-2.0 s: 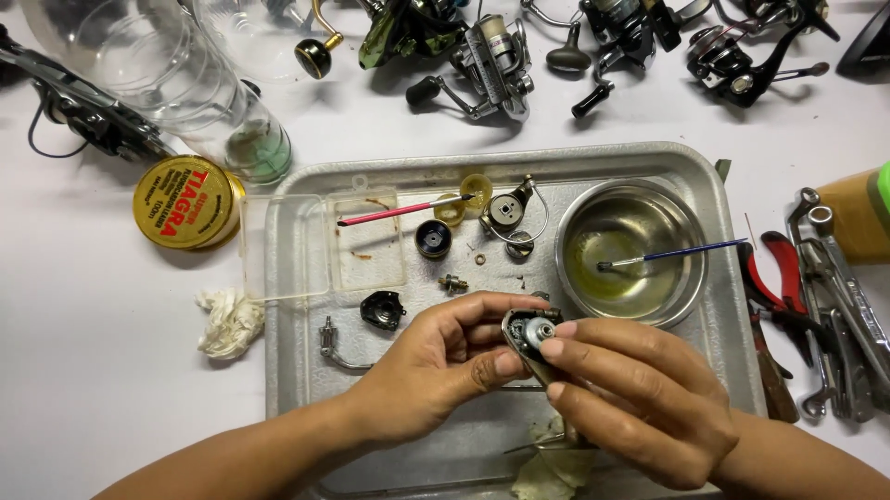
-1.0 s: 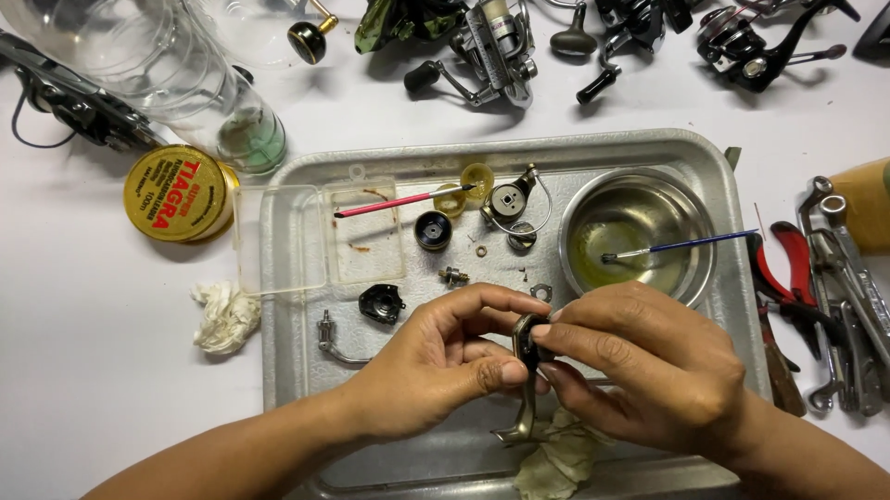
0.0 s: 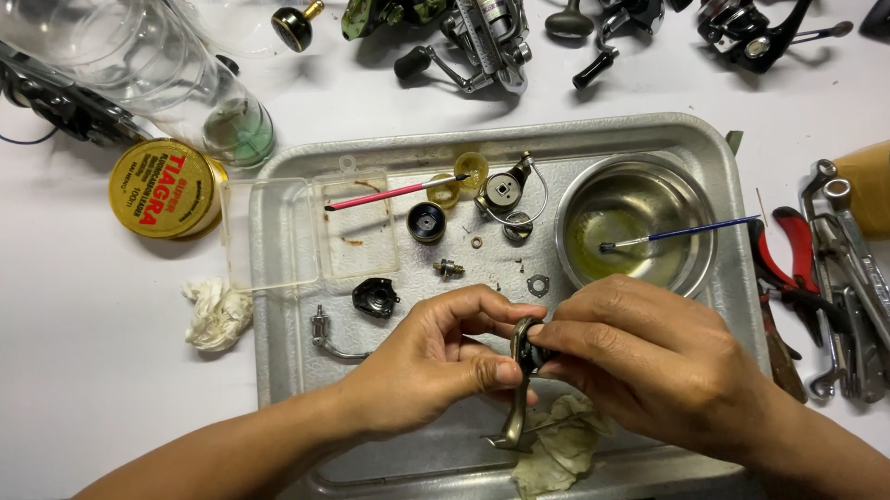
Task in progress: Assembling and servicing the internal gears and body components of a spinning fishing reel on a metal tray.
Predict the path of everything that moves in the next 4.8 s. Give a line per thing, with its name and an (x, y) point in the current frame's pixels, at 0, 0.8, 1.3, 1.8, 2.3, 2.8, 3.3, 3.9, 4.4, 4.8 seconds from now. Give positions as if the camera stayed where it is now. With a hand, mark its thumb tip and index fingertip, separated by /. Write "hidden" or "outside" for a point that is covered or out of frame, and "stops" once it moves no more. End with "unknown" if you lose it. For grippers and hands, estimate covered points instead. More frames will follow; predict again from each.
open fishing reel body with gold foot: (527, 353) (525, 360) (521, 358) (521, 357) (519, 356) (522, 356) (509, 329) (503, 329) (506, 324) (509, 315)
left hand: (518, 373)/(537, 322) (519, 380)/(530, 332) (522, 379)/(528, 335) (523, 379)/(524, 339) (520, 370)/(533, 326) (523, 374)/(535, 332) (505, 363)/(532, 295) (518, 363)/(524, 291) (519, 361)/(526, 292) (503, 318)/(523, 295)
right hand: (545, 365)/(543, 335) (537, 373)/(535, 345) (537, 364)/(535, 351) (537, 361)/(536, 346) (536, 359)/(534, 350) (542, 346)/(534, 353) (520, 338)/(529, 319) (514, 338)/(520, 318) (513, 334)/(524, 311) (520, 322)/(518, 294)

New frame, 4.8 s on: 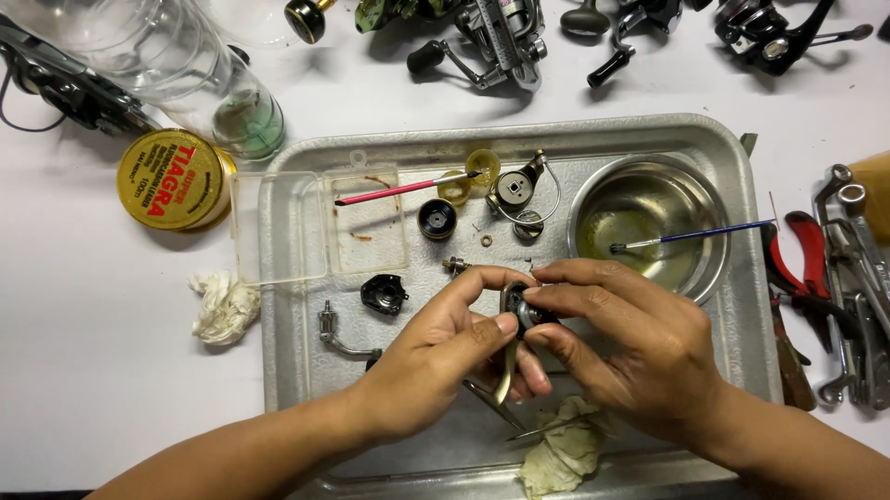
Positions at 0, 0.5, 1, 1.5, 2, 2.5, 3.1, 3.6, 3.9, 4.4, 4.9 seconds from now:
open fishing reel body with gold foot: (523, 317) (514, 292) (529, 311) (528, 315) (526, 315) (529, 323) (530, 324) (532, 328) (535, 335) (532, 335) (546, 352)
left hand: (516, 320)/(536, 297) (492, 293)/(512, 271) (514, 330)/(524, 284) (518, 337)/(519, 291) (514, 330)/(516, 290) (520, 352)/(515, 301) (520, 350)/(516, 303) (519, 354)/(519, 305) (522, 361)/(527, 311) (523, 357)/(520, 312) (531, 374)/(539, 331)
right hand: (534, 324)/(533, 296) (568, 317)/(571, 297) (580, 307)/(585, 302) (570, 314)/(578, 301) (573, 338)/(587, 329) (568, 333)/(585, 314) (579, 324)/(587, 307) (571, 346)/(586, 292) (560, 341)/(559, 321) (565, 347)/(549, 323) (574, 358)/(551, 324)

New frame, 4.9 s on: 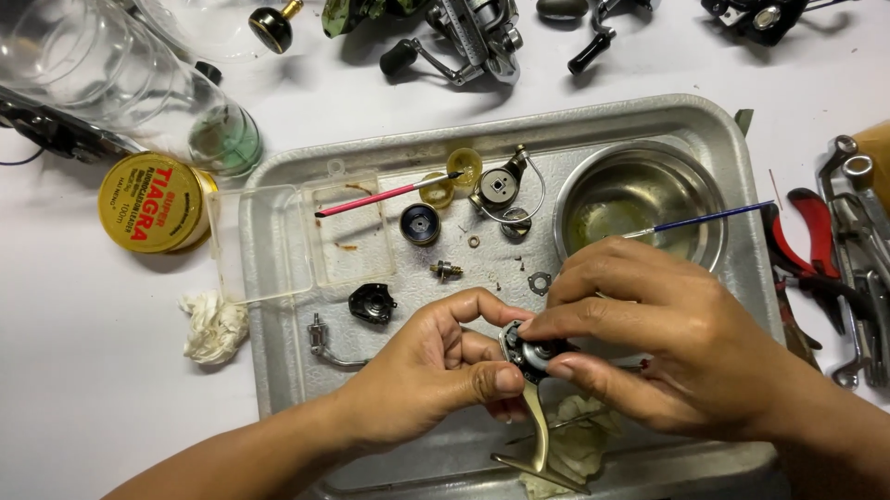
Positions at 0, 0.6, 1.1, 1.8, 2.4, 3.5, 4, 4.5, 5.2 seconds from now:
open fishing reel body with gold foot: (531, 356) (532, 356) (531, 358) (511, 314) (513, 313) (503, 309) (502, 307) (510, 316) (511, 317)
crumpled white tissue: (214, 326) (214, 326) (214, 326) (214, 326) (214, 326) (214, 326) (214, 326) (214, 326) (181, 354)
left hand: (517, 378)/(528, 332) (517, 375)/(529, 331) (518, 373)/(528, 337) (488, 326)/(511, 286) (492, 328)/(514, 280) (485, 318)/(493, 274) (483, 311)/(487, 285) (475, 344)/(504, 334) (236, 372)/(285, 322)
right hand: (556, 363)/(531, 327) (547, 363)/(538, 334) (550, 370)/(530, 340) (565, 343)/(567, 310) (559, 338)/(567, 315) (550, 312)/(557, 315) (551, 310)/(568, 329) (548, 330)/(556, 318) (572, 302)/(586, 311)

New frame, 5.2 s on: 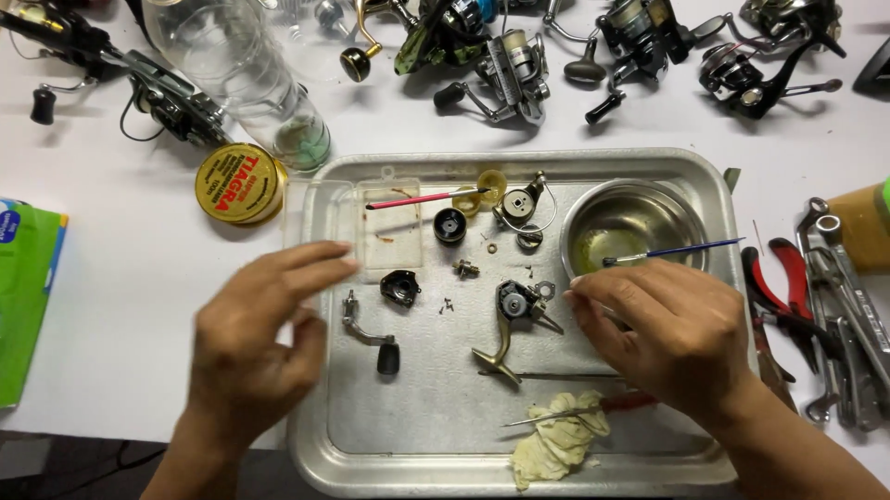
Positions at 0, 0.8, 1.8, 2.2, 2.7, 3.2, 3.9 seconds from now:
crumpled white tissue: (243, 304) (207, 324) (550, 397) (501, 451) (613, 413) (708, 380) hidden
left hand: (303, 305)/(349, 268) (181, 302)/(187, 300) (540, 355)/(576, 347) (556, 403)/(604, 359) (561, 434)/(589, 388) (482, 411)/(529, 380) (512, 351)/(551, 372)
right hand: (571, 288)/(581, 296) (611, 269)/(617, 276) (606, 444)/(559, 406) (552, 485)/(507, 440) (604, 470)/(534, 391) (728, 383)/(703, 371) (556, 454)/(517, 385)

